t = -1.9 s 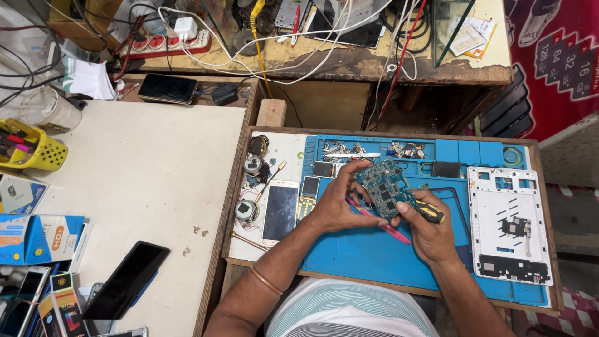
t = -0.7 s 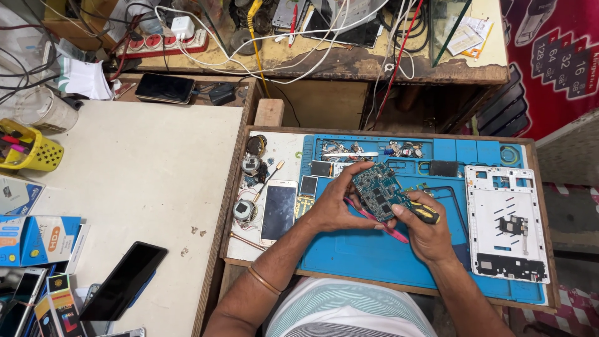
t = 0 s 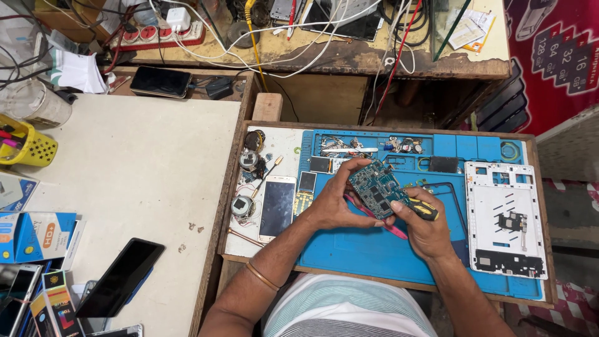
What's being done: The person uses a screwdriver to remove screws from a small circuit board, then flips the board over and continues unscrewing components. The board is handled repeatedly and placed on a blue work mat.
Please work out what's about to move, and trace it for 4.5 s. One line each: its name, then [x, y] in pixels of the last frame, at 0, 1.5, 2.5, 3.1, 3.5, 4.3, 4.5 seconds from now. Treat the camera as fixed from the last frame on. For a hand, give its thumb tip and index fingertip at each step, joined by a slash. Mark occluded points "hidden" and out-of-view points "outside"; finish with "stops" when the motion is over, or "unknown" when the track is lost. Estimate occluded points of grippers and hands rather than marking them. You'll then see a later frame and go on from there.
teal circuit board: [378, 188] [387, 176] [386, 180] [386, 179] [385, 180] stops
right hand: [396, 205]/[393, 202] [397, 203]/[396, 194] [398, 202]/[396, 194] [398, 201]/[397, 191] [397, 201]/[397, 193] stops

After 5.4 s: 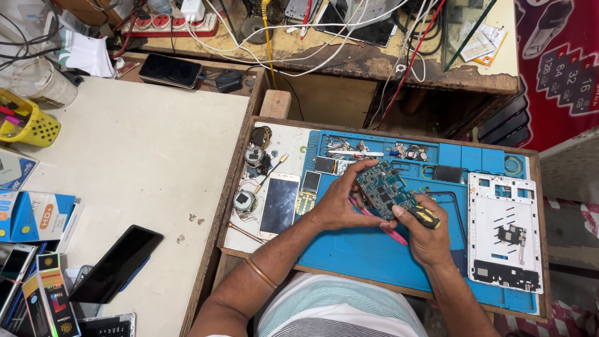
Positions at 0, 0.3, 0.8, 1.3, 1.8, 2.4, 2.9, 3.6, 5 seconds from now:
teal circuit board: [386, 190] [383, 191] [398, 186] [402, 189] [397, 191] [382, 174] [383, 177] [383, 177] [377, 170]
black and yellow screwdriver: [421, 215] [420, 215] [439, 208] [444, 206] [440, 206] [412, 224] [404, 225] [405, 223] [413, 221]
left hand: [382, 226]/[375, 161] [381, 226]/[373, 162] [382, 222]/[380, 167] [380, 211]/[375, 187] [382, 220]/[383, 171] [375, 199]/[363, 155] [375, 203]/[366, 160] [376, 203]/[368, 161] [373, 198]/[358, 156]
right hand: [397, 210]/[395, 205] [395, 211]/[392, 206] [417, 199]/[419, 191] [427, 195]/[428, 186] [423, 196]/[426, 185] [397, 217]/[403, 203] [387, 218]/[394, 203] [389, 217]/[394, 202] [397, 213]/[405, 200]

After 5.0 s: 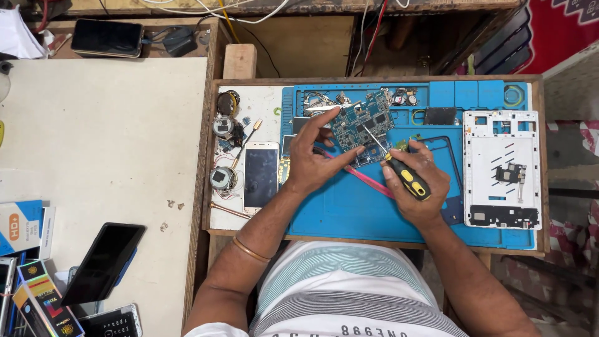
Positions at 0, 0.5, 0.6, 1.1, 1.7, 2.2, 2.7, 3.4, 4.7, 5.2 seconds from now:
teal circuit board: [361, 123] [359, 119] [358, 119] [357, 118] [357, 118] [361, 120] [362, 127] [364, 126] [395, 148] [399, 155]
black and yellow screwdriver: [404, 174] [404, 174] [402, 175] [395, 179] [392, 178] [393, 177] [408, 175] [424, 167] [442, 134] [447, 140]
right hand: [387, 167]/[394, 152] [386, 167]/[391, 152] [384, 170]/[388, 153] [379, 173]/[384, 159] [376, 172]/[380, 157] [375, 172]/[381, 156] [388, 169]/[392, 153] [407, 157]/[408, 145] [418, 139]/[421, 119] [423, 145]/[425, 125]

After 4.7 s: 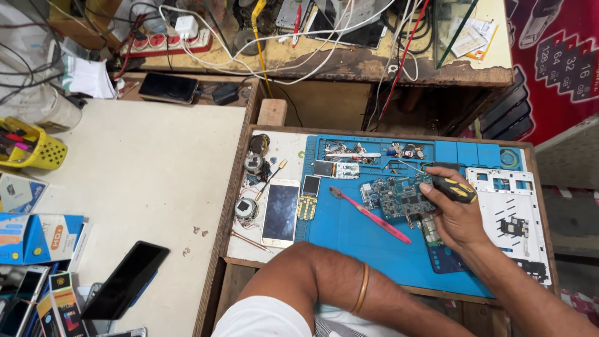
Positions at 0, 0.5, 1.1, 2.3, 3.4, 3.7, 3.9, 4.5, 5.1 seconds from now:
teal circuit board: [405, 197] [409, 203] [408, 193] [388, 200] [371, 177] [370, 178] [370, 178] [368, 176] [362, 171]
black and yellow screwdriver: [447, 186] [452, 192] [454, 196] [432, 202] [404, 223] [406, 222] [406, 221] [399, 224] [399, 223]
right hand: [426, 189]/[428, 172] [430, 195]/[432, 178] [430, 191]/[439, 177] [407, 196]/[420, 183] [388, 215]/[394, 199] [389, 215]/[395, 199] [389, 215]/[394, 199] [382, 216]/[390, 199] [383, 216]/[390, 201]

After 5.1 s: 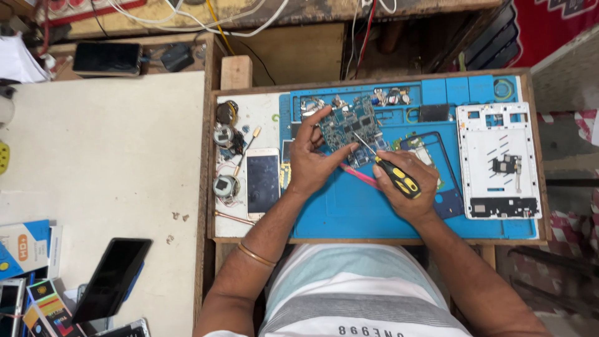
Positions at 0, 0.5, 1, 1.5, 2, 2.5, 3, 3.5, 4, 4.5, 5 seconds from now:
black and yellow screwdriver: [394, 174] [421, 157] [418, 156] [416, 159] [417, 157] [407, 164] stops
right hand: [377, 169]/[382, 152] [403, 150]/[400, 139] [402, 152]/[399, 140] [399, 153]/[395, 142] [399, 152]/[398, 140] [388, 161]/[393, 144] stops

